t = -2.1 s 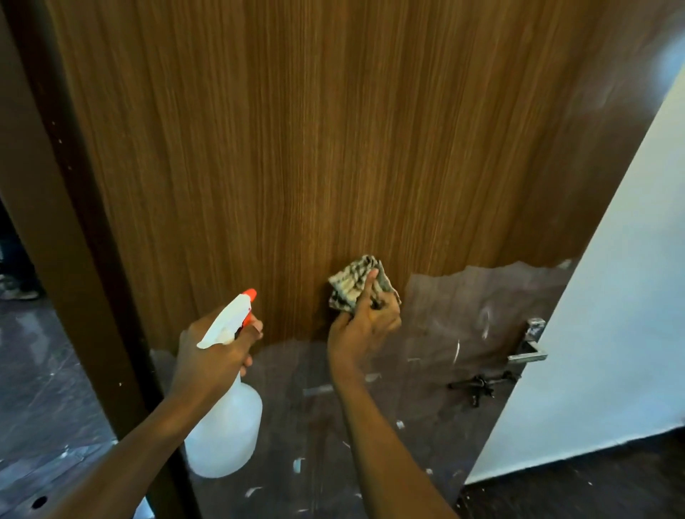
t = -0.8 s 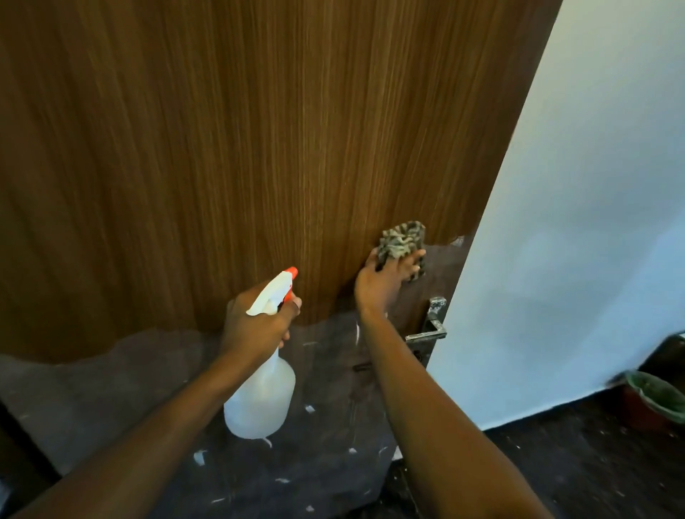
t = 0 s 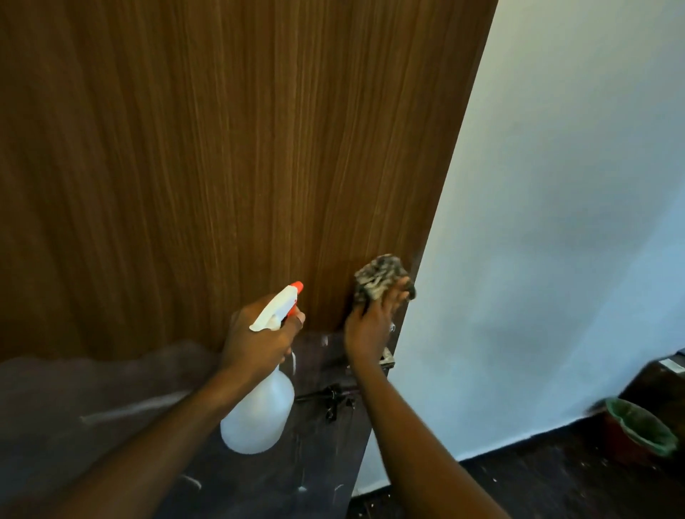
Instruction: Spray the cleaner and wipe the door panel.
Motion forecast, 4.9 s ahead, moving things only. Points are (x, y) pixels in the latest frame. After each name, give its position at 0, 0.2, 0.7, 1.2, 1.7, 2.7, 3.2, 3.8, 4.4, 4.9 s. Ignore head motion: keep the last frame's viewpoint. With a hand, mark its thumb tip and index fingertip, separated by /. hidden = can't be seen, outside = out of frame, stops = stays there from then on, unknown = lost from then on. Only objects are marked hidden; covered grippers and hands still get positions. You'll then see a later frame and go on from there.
white spray bottle with orange nozzle: (261, 379) (302, 393) (319, 450) (362, 443) (385, 455) (374, 461) (385, 457) (376, 470) (344, 485) (366, 475)
checkered cleaning cloth: (382, 279) (429, 241) (375, 330) (404, 325) (429, 352) (395, 330) (390, 339) (451, 372) (353, 360) (368, 356)
left hand: (300, 311)/(292, 308) (331, 325)/(323, 322) (334, 373)/(316, 372) (383, 379)/(361, 374) (395, 389)/(373, 381) (385, 394)/(360, 385) (397, 388)/(367, 379) (385, 403)/(363, 395) (350, 411)/(329, 409) (376, 405)/(358, 401)
right hand: (361, 300)/(386, 278) (411, 258)/(431, 243) (385, 344)/(372, 327) (425, 339)/(413, 323) (421, 353)/(428, 341) (402, 341)/(401, 320) (387, 369)/(387, 340) (443, 372)/(451, 363) (337, 409)/(337, 363) (355, 394)/(349, 360)

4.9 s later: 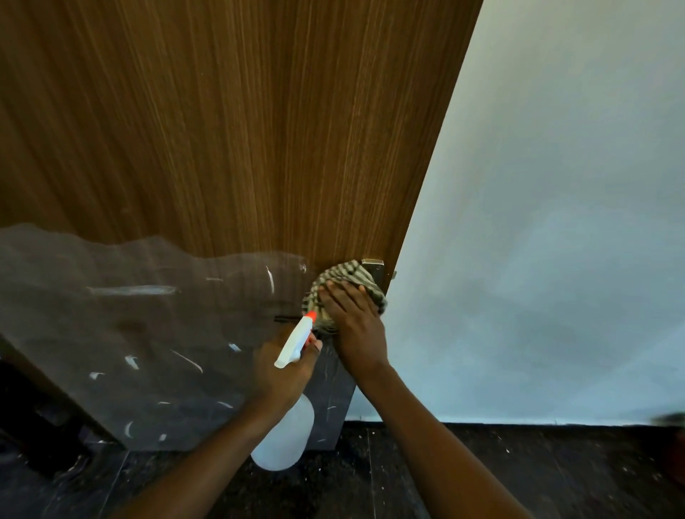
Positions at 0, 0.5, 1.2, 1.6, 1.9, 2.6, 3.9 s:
white spray bottle with orange nozzle: (287, 399) (264, 402) (225, 384) (229, 384) (213, 400) (135, 387) outside
checkered cleaning cloth: (345, 292) (389, 318) (355, 333) (295, 325) (294, 328) (267, 295) (83, 220)
left hand: (321, 338)/(303, 329) (302, 346)/(286, 329) (267, 329)/(260, 322) (268, 330)/(251, 316) (246, 339)/(230, 331) (159, 333)/(148, 321) outside
right hand: (323, 326)/(322, 291) (383, 313)/(389, 316) (360, 329)/(372, 326) (284, 339)/(290, 329) (293, 324)/(306, 323) (265, 320)/(247, 289) (70, 253)/(57, 213)

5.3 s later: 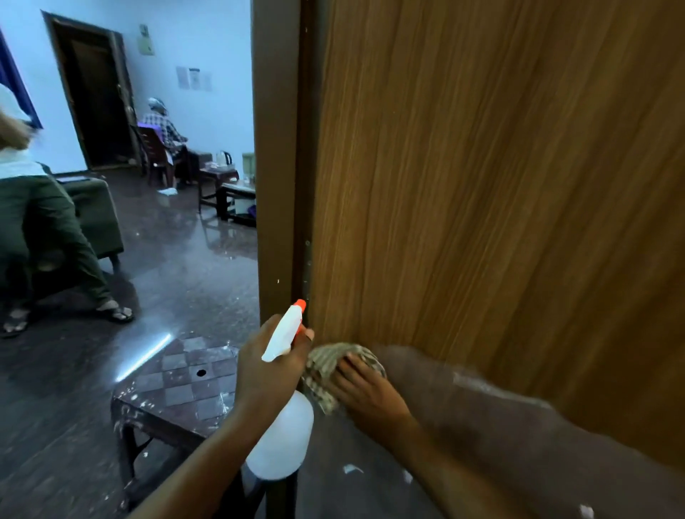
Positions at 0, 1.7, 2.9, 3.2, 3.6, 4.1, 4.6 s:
white spray bottle with orange nozzle: (281, 398) outside outside outside outside outside outside
checkered cleaning cloth: (339, 373) (417, 510) (434, 453) (438, 441) (465, 515) (614, 485) (554, 392)
left hand: (311, 329)/(307, 324) (332, 499)/(320, 470) unknown
right hand: (366, 407)/(347, 375) (454, 505)/(422, 496) unknown

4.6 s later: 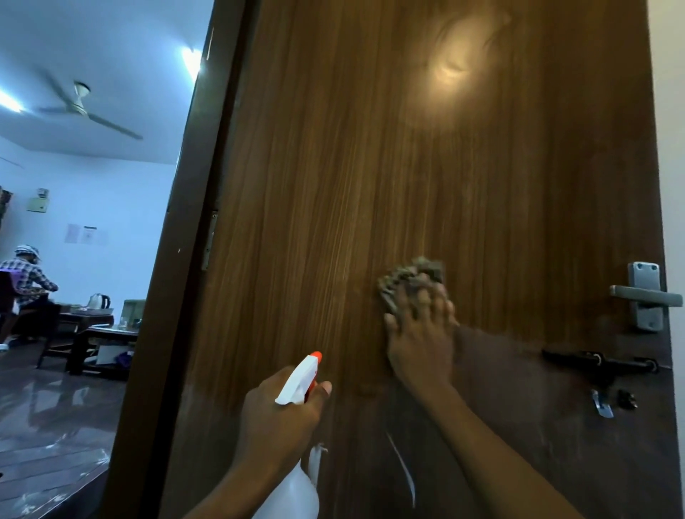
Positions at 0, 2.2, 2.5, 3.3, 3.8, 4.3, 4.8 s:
white spray bottle with orange nozzle: (291, 455) (575, 469) (588, 476) (665, 482) outside outside outside
checkered cleaning cloth: (412, 287) (568, 453) (667, 395) outside (661, 386) (684, 471) (628, 460)
left hand: (325, 379)/(305, 362) (606, 431)/(567, 403) (622, 444)/(572, 411) outside/(665, 436) outside outside outside
right hand: (396, 317)/(407, 287) outside (633, 430)/(652, 400) (666, 419)/(668, 386) (614, 431)/(638, 387) (636, 490)/outside (594, 494)/(635, 452)

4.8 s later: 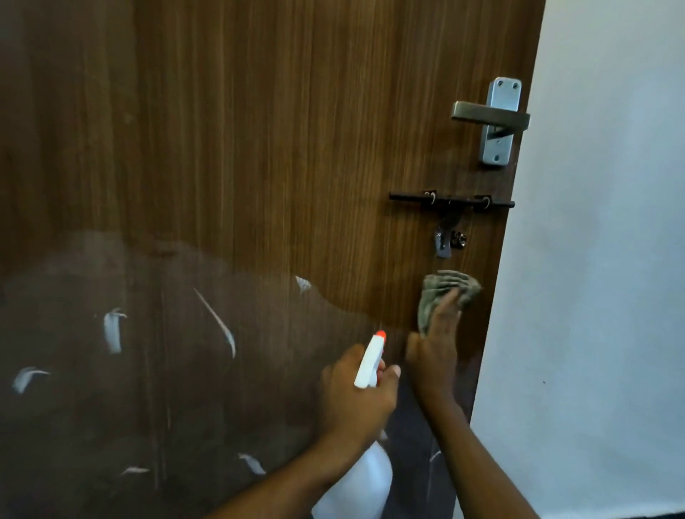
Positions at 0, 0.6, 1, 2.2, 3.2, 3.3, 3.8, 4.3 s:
white spray bottle with orange nozzle: (359, 441) (295, 440) (199, 463) outside outside outside outside outside
checkered cleaning cloth: (446, 296) (372, 339) (260, 302) (196, 300) outside (8, 352) (37, 422) (152, 419)
left hand: (401, 361)/(384, 363) (333, 343)/(313, 329) (247, 358)/(234, 338) (21, 336)/(11, 315) outside outside outside (51, 443)/(48, 424)
right hand: (415, 328)/(452, 288) (360, 375)/(368, 336) (266, 347)/(257, 306) (195, 335)/(187, 293) (12, 415)/outside (32, 381)/outside (64, 446)/(18, 429) (164, 443)/(139, 418)

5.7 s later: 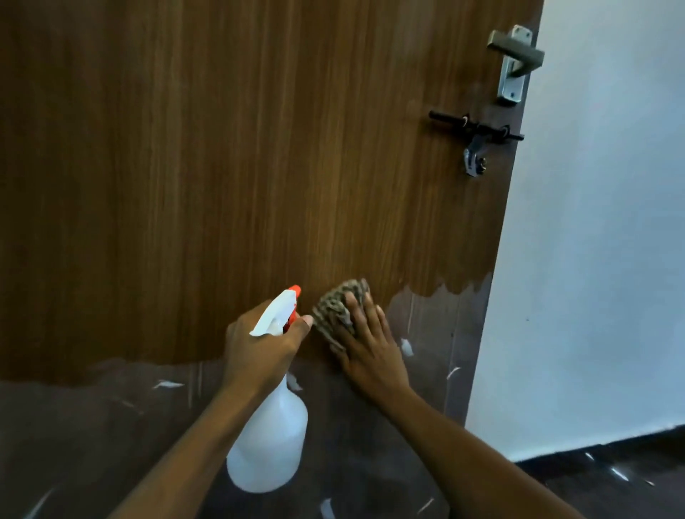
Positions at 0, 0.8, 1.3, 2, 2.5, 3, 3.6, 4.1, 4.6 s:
white spray bottle with orange nozzle: (271, 397) (390, 411) (408, 460) (391, 478) (344, 495) (229, 503) outside outside outside
checkered cleaning cloth: (341, 310) (485, 269) (473, 343) (467, 308) (375, 358) (307, 361) (237, 403) (149, 388) (74, 396)
left hand: (306, 315)/(288, 297) (411, 347)/(389, 328) (424, 423)/(400, 413) (405, 420)/(382, 407) (366, 414)/(356, 396) (258, 405)/(242, 384) (165, 442)/(147, 420) (89, 473)/(70, 454) outside
right hand: (337, 342)/(335, 306) (458, 276)/(481, 257) (455, 364)/(467, 336) (442, 330)/(460, 302) (365, 391)/(363, 359) (304, 397)/(298, 365) (251, 432)/(228, 409) (164, 424)/(136, 397) (94, 434)/(60, 408)

